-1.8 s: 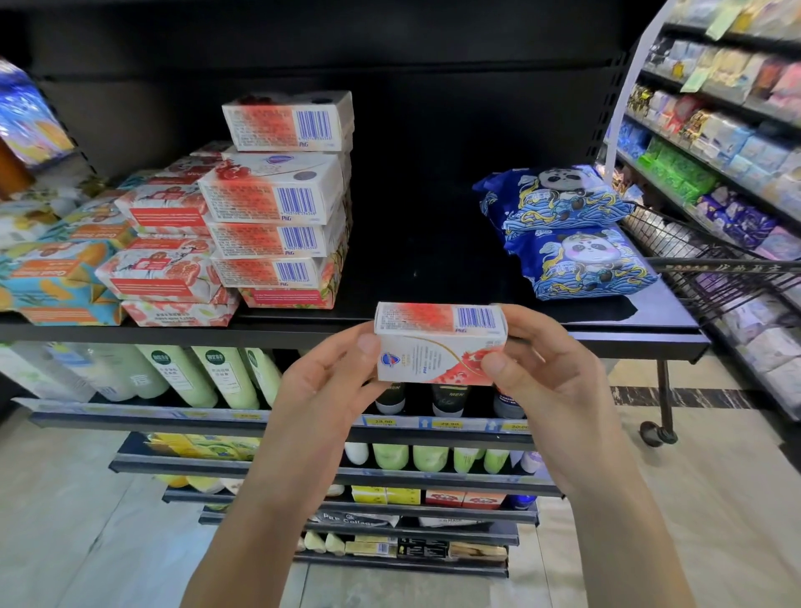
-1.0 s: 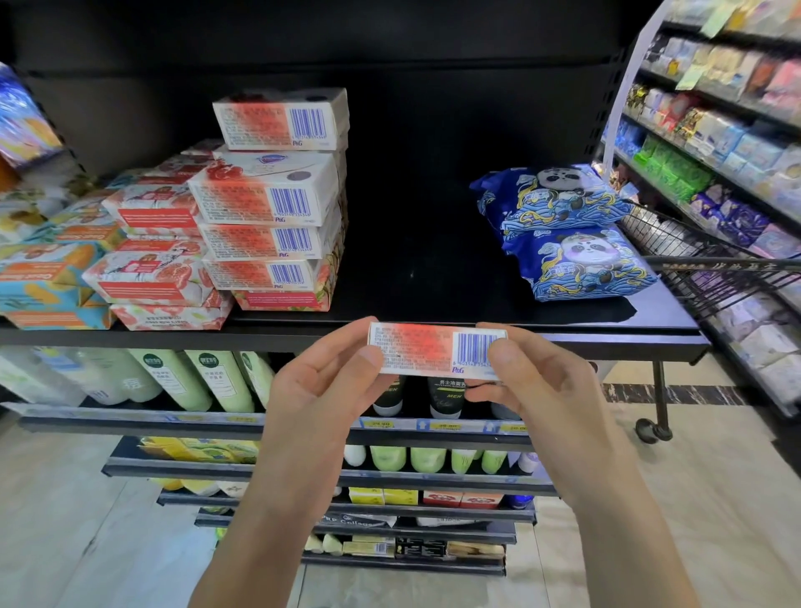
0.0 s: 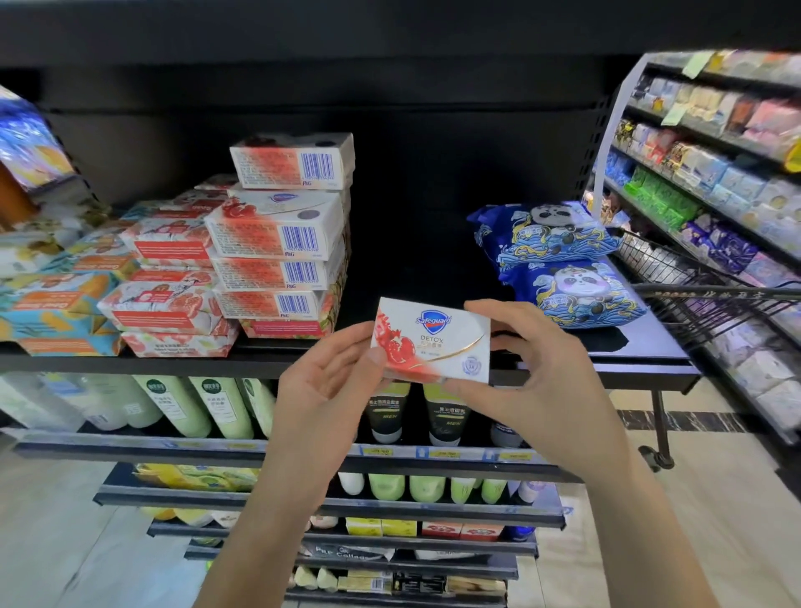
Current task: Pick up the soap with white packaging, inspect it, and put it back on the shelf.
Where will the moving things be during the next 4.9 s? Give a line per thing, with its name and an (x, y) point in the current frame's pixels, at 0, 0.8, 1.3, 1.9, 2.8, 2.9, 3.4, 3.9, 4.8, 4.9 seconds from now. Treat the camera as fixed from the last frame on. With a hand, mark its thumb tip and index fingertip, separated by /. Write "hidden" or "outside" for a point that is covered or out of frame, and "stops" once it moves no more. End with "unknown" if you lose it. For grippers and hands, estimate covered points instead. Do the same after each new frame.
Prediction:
white and red soap box: (432, 341) (410, 247) (407, 238) stops
white and red soap box: (293, 162) (293, 162) (293, 162) (328, 146) (393, 174) (402, 178) (406, 287) (410, 284) (411, 263) (411, 263)
white and red soap box: (275, 223) (275, 223) (275, 223) (275, 223) (273, 224) (267, 223) (311, 342) (347, 380) (371, 361) (375, 356)
left hand: (383, 355)/(382, 325) (400, 374)/(393, 340) (399, 372)/(395, 336) (254, 242)/(196, 181) (288, 243)/(221, 184) (281, 248)/(214, 187) (337, 385)/(265, 308) (359, 416)/(307, 353) (386, 399)/(336, 332) (387, 389)/(339, 320)
right hand: (447, 385)/(463, 308) (430, 255)/(440, 236) (329, 167)/(367, 114) (343, 160)/(378, 120) (407, 191)/(438, 146) (415, 199)/(449, 151) (410, 308)/(434, 265) (419, 301)/(433, 267) (387, 398)/(399, 315) (395, 389)/(405, 313)

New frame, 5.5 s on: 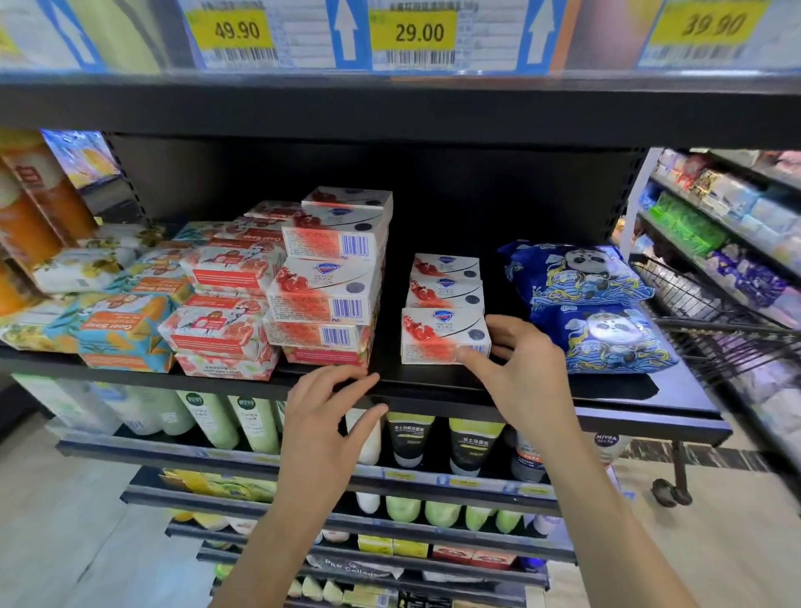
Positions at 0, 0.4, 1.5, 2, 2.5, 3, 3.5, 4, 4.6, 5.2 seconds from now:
white and red soap box: (446, 335) (435, 328) (414, 318) stops
white and red soap box: (335, 234) (335, 234) (328, 229) (413, 258) (452, 311) (441, 367) (428, 358) stops
white and red soap box: (324, 290) (324, 290) (324, 290) (320, 290) (304, 290) (318, 343) (372, 376) (403, 358) (440, 244) (417, 242)
left hand: (381, 402)/(375, 374) (378, 404)/(374, 376) (312, 349)/(299, 299) (328, 316)/(294, 253) (316, 323)/(289, 262) (319, 377)/(292, 322) (373, 414)/(352, 350) (401, 396)/(377, 321) (370, 401)/(376, 375) (372, 404)/(381, 378)
right hand: (459, 350)/(475, 317) (451, 346)/(476, 311) (336, 248)/(362, 223) (423, 274)/(458, 244) (469, 342)/(499, 301) (452, 391)/(474, 336) (468, 393)/(467, 335) (432, 393)/(446, 320) (453, 263)/(478, 240) (379, 226)/(402, 177)

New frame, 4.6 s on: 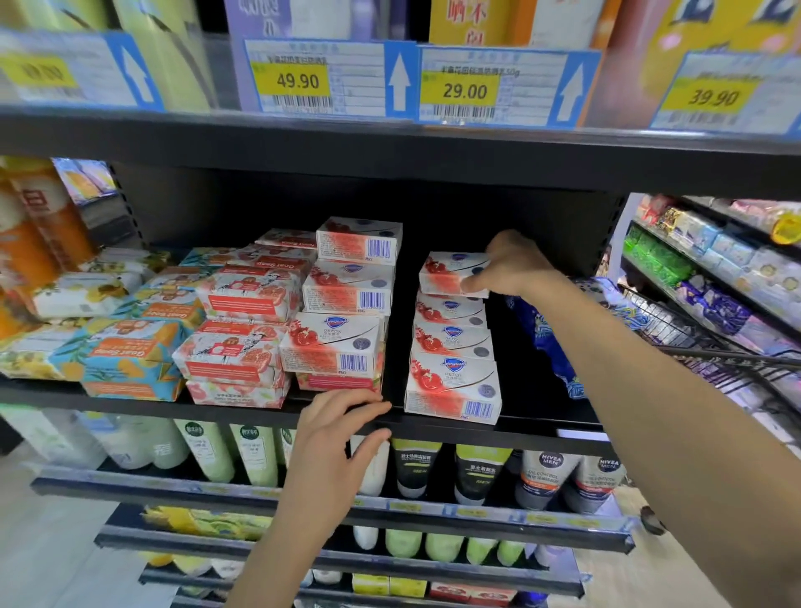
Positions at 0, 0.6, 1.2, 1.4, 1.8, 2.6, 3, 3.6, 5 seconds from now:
white and red soap box: (359, 239) (359, 239) (407, 235) (433, 241) (467, 256) (455, 297) (449, 289) stops
white and red soap box: (349, 287) (349, 287) (347, 284) (350, 286) (354, 289) (377, 326) (412, 353) (465, 326) (432, 322)
left hand: (385, 427)/(389, 401) (385, 431)/(394, 405) (351, 297)/(335, 243) (349, 300)/(323, 255) (348, 314)/(316, 274) (368, 369)/(332, 296) (401, 400)/(370, 324) (391, 438)/(381, 393) (343, 353)/(325, 277)
right hand: (458, 292)/(480, 270) (392, 255)/(410, 209) (418, 245)/(437, 222) (450, 253)/(462, 229) (485, 273)/(499, 245) (466, 313)/(473, 299) (447, 391)/(448, 317) (483, 340)/(500, 305) (371, 278)/(393, 251)

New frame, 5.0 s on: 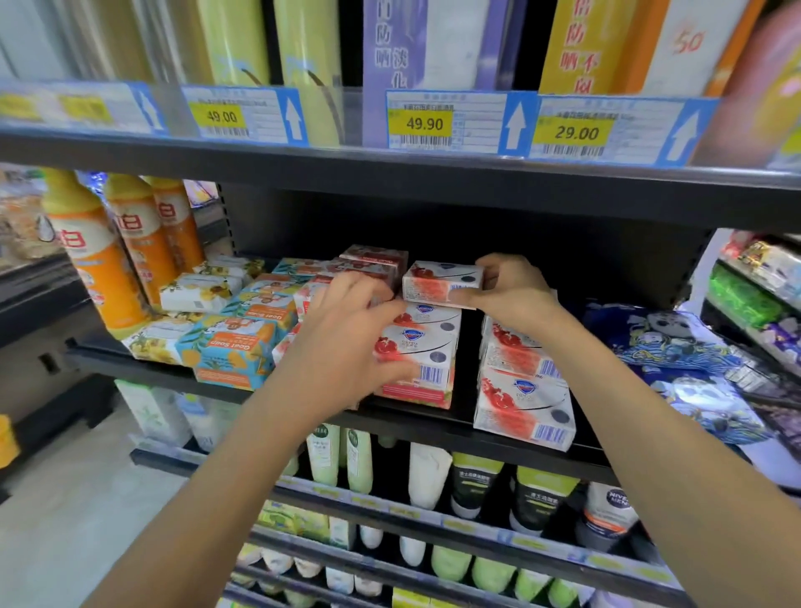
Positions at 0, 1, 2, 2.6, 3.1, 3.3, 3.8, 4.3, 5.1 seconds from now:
white and red soap box: (442, 283) (547, 354) (529, 387) stops
white and red soap box: (413, 352) (422, 341) (493, 388) (531, 281) (528, 282) (533, 275) stops
white and red soap box: (429, 316) (429, 316) (429, 316) (429, 316) (429, 316) (429, 316) (418, 328) (510, 294) (528, 303)
left hand: (425, 365)/(411, 293) (431, 395)/(412, 325) (514, 446)/(487, 353) (454, 455)/(455, 425) (440, 441)/(449, 414) stops
right hand: (447, 296)/(467, 272) (561, 384)/(578, 335) (526, 438)/(532, 346) (537, 298)/(561, 262) (535, 277)/(556, 243) (443, 322)/(452, 277) (430, 356)/(448, 320) (519, 316)/(530, 272) (622, 352)/(641, 291)

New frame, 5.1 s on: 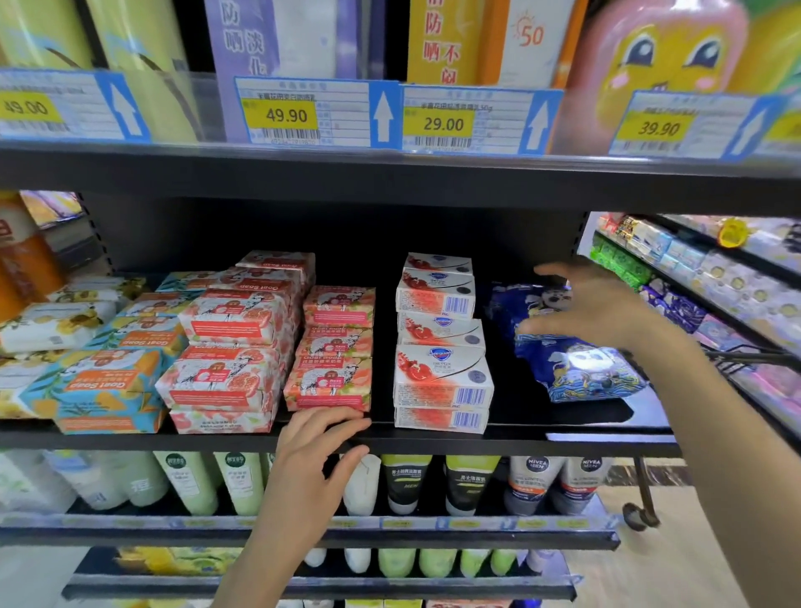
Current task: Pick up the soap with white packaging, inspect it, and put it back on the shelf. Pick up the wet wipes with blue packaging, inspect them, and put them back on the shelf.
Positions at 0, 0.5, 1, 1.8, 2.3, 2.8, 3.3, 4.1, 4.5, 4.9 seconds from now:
blue panda wet wipes pack: (559, 311) (569, 314) (587, 316) (715, 438) (768, 473) outside outside outside (791, 514) (782, 528)
left hand: (363, 445)/(369, 420) (366, 448)/(372, 421) (414, 443)/(426, 415) (587, 441)/(577, 409) (615, 471)/(595, 429) (659, 498)/(604, 448) (656, 472)/(612, 447) (677, 508)/(565, 418) (629, 486)/(592, 447) (630, 510)/(577, 445)
right hand: (521, 329)/(532, 271) (541, 341)/(547, 283) (544, 360)/(571, 287) (603, 488)/(626, 366) (673, 465)/(629, 423) (690, 500)/(669, 444) (689, 514)/(667, 424) (690, 492)/(654, 427) (679, 512)/(660, 413) (681, 492)/(634, 446)

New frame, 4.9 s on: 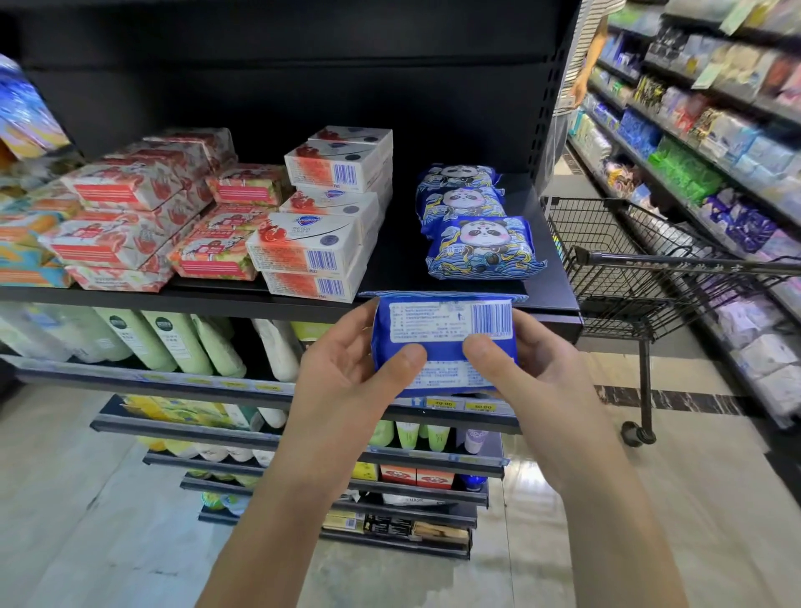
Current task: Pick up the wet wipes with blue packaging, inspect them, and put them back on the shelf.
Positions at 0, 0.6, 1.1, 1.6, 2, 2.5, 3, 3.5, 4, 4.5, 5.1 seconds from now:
blue panda wet wipes pack: (446, 341) (460, 346) (449, 340) (459, 345) (453, 337) (390, 316) (337, 186) (323, 185) stops
blue panda wet wipes pack: (483, 247) (483, 247) (483, 247) (483, 247) (483, 247) (483, 247) (483, 247) (483, 247) (481, 248) (449, 285) (440, 310)
left hand: (421, 358)/(407, 304) (437, 352)/(420, 329) (426, 342)/(418, 316) (440, 366)/(410, 290) (407, 322)/(399, 307) (364, 329)/(333, 270) (337, 332)/(324, 299) (338, 326)/(329, 304) (338, 326)/(330, 303) (410, 298)/(392, 277) (426, 313)/(422, 286)
right hand: (471, 342)/(465, 306) (474, 379)/(485, 319) (484, 363)/(495, 295) (486, 356)/(495, 297) (457, 389)/(497, 283) (398, 366)/(408, 257) (341, 220)/(363, 142) (324, 204)/(352, 147) (461, 279)/(482, 205) (435, 332)/(454, 243) (454, 309)/(482, 259)

